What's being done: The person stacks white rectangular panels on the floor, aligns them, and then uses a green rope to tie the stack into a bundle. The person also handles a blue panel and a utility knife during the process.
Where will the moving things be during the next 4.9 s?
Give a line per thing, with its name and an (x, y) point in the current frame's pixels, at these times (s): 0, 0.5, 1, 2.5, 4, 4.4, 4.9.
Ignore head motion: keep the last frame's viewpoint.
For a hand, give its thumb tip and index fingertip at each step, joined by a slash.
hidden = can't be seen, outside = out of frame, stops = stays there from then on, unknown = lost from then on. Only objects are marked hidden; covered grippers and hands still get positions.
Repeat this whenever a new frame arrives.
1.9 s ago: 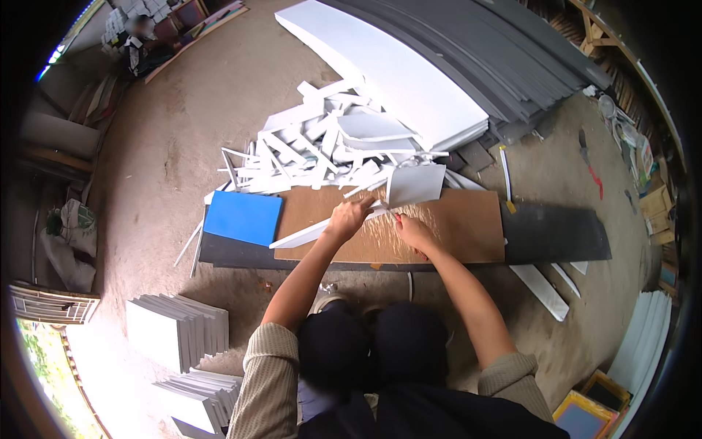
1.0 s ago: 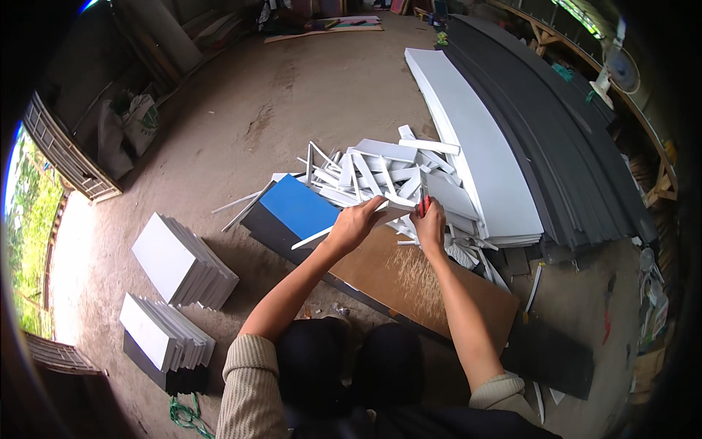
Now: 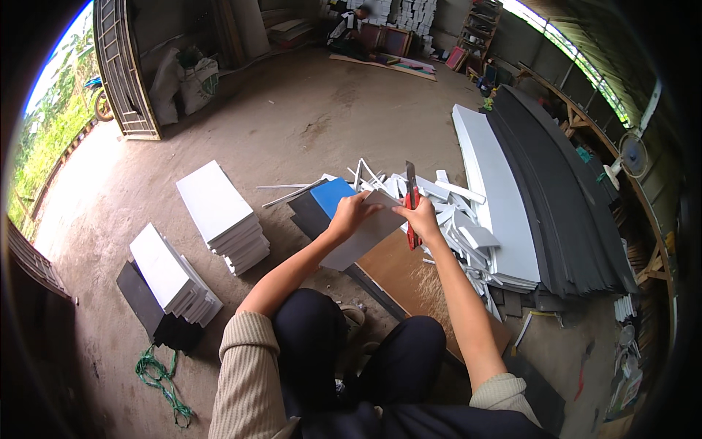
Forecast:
white rectangular foam panel: (364, 233) (405, 247) (401, 268) (377, 264) hidden hidden hidden
red utility knife: (411, 204) (452, 273) (433, 309) (402, 268) (396, 255) stops
blue rectangular panel: (333, 198) (333, 198) (342, 212) (347, 246) (362, 248) stops
left hand: (379, 207)/(373, 201) (328, 235)/(322, 233) (347, 221)/(333, 222) (327, 265)/(326, 262) (349, 260)/(338, 261) stops
right hand: (393, 210)/(402, 205) (449, 258)/(455, 260) (435, 294)/(435, 298) (394, 268)/(396, 268) (386, 253)/(391, 254) stops

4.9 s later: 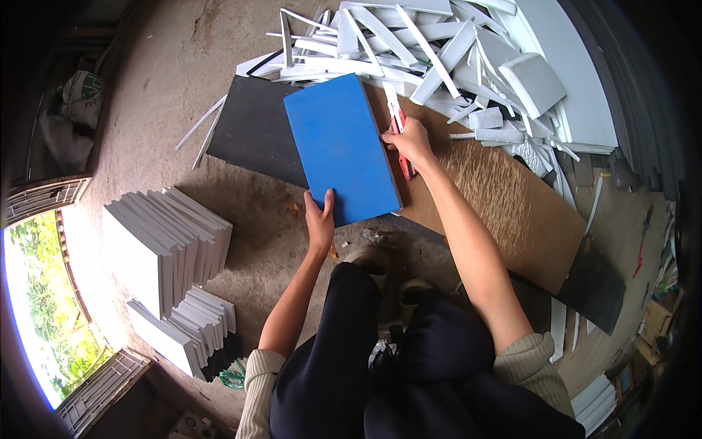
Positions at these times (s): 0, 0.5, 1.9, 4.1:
red utility knife: (398, 132) (399, 133) (398, 134) (410, 225)
blue rectangular panel: (342, 150) (341, 151) (341, 149) (276, 199)
left hand: (330, 190)/(320, 191) (331, 190)/(320, 192) (357, 179)/(311, 138) unknown
right hand: (383, 136)/(391, 134) (385, 137)/(391, 135) (382, 137)/(391, 135) (409, 234)/(418, 227)

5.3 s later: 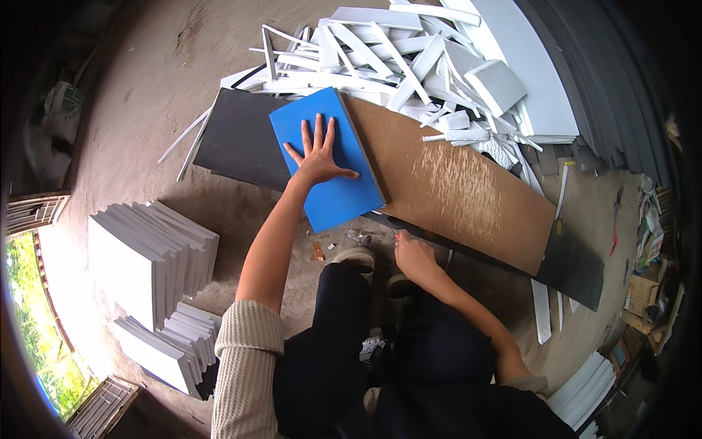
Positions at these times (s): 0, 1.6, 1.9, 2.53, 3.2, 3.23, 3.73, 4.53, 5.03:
white rectangular foam panel: hidden (393, 147) (382, 150) (385, 153) (388, 154) (389, 155) (390, 157) (394, 162) (382, 151)
red utility knife: (397, 233) (456, 153) (467, 134) (454, 141) (442, 131) (442, 131) (454, 174) (442, 181) (402, 178)
left hand: (355, 181)/(332, 121) (389, 86)/(381, 54) (387, 115)/(393, 80) (401, 106)/(399, 83) (405, 109)/(400, 90) (405, 110)/(401, 91) (401, 117)/(406, 94) (430, 119)/(419, 106) (436, 135)/(423, 118)
right hand: (399, 241)/(406, 239) (446, 158)/(456, 146) (449, 132)/(455, 129) (442, 144)/(453, 141) (432, 140)/(438, 133) (431, 138)/(437, 132) (438, 150)/(443, 147) (428, 157)/(428, 150) (401, 177)/(405, 177)

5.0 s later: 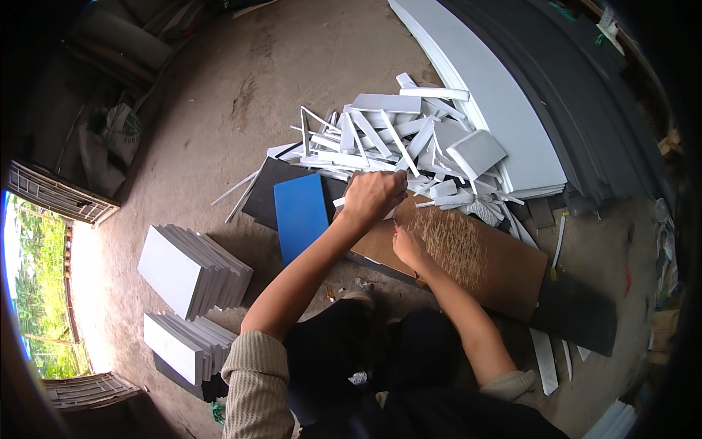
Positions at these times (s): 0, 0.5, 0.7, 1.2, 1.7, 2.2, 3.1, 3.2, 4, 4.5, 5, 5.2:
white rectangular foam panel: (367, 206) (373, 207) (370, 206) (351, 189) (395, 161) (446, 156) (140, 284) (139, 320) (171, 344) stops
red utility knife: (399, 234) (397, 233) (405, 239) (424, 226) (424, 234) (423, 241) stops
thin white foam strip: hidden hidden hidden (352, 157) (369, 130) (352, 130) hidden hidden hidden hidden hidden hidden
left hand: (405, 194)/(396, 184) (394, 181)/(385, 172) (385, 170)/(374, 160) (305, 160)/(297, 163) (326, 170)/(330, 173) (360, 138)/(362, 146) (165, 336)/(147, 325) (162, 357)/(149, 351) (189, 358)/(175, 366) (280, 320)/(276, 308) (290, 301)/(286, 289) (244, 339)/(240, 332)
right hand: (397, 232)/(402, 233) (394, 239)/(402, 237) (402, 249)/(409, 247) (418, 222)/(429, 212) (390, 185)/(395, 173) (448, 178)/(457, 173) (187, 315)/(185, 298) (174, 335)/(173, 320) (196, 341)/(191, 336) (301, 285)/(298, 287) (360, 256)/(354, 257) (400, 279)/(395, 280)

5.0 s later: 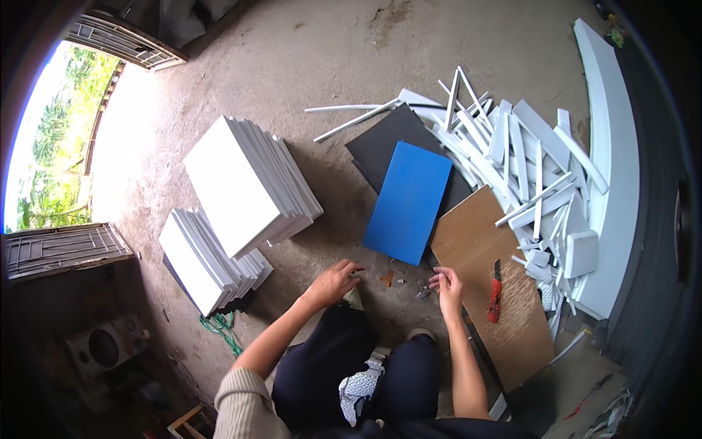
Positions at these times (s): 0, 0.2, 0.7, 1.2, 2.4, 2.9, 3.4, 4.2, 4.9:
green plastic rope: (222, 328) (222, 328) (222, 328) (222, 328) (222, 328) (222, 328) (222, 322) (85, 412) hidden
left hand: (353, 281)/(356, 267) (288, 301)/(286, 290) (237, 420)/(237, 407) outside/(236, 438) (225, 420)/(225, 416) (229, 347)/(229, 343) (234, 341)/(233, 337) (94, 410)/(92, 404) unknown
right hand: (441, 275)/(435, 271) (461, 319)/(456, 316) (543, 381)/(537, 375) (513, 414)/(506, 408) (214, 382)/(219, 379) (241, 326)/(234, 317) (244, 316)/(239, 312) unknown

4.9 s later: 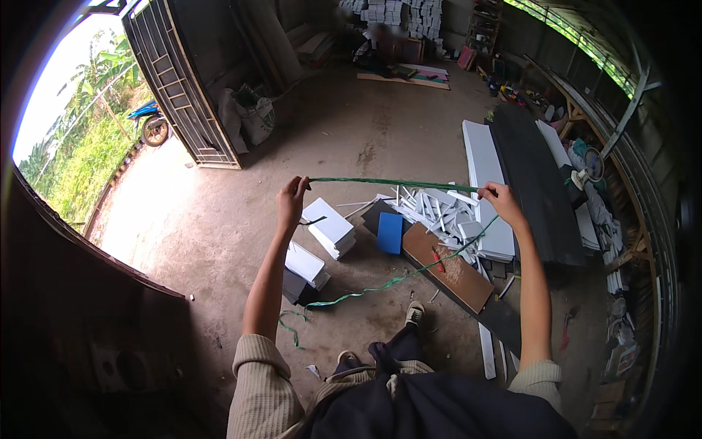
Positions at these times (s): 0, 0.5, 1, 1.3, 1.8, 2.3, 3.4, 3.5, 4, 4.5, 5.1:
green plastic rope: (395, 182) (494, 174) (490, 152) (461, 146) (457, 147) (406, 143) (411, 157) (401, 175) (381, 267) (374, 287) (363, 303)
left hand: (305, 180)/(304, 188) (391, 168)/(385, 161) (483, 150)/(476, 157) (392, 134)/(387, 143) (394, 142)/(390, 132) (340, 142)/(337, 155) (250, 198)/(253, 211) (254, 215)/(255, 228) (307, 291)/(308, 300) (322, 307)/(321, 313) (324, 312)/(318, 307)
right hand: (478, 192)/(480, 197) (511, 169)/(511, 177) (498, 152)/(499, 160) (512, 155)/(514, 165) (471, 134)/(473, 142) (464, 147)/(473, 158) (508, 138)/(512, 146) (496, 150)/(500, 156) (456, 236)/(460, 239) (424, 267)/(428, 268) (414, 275)/(416, 272)

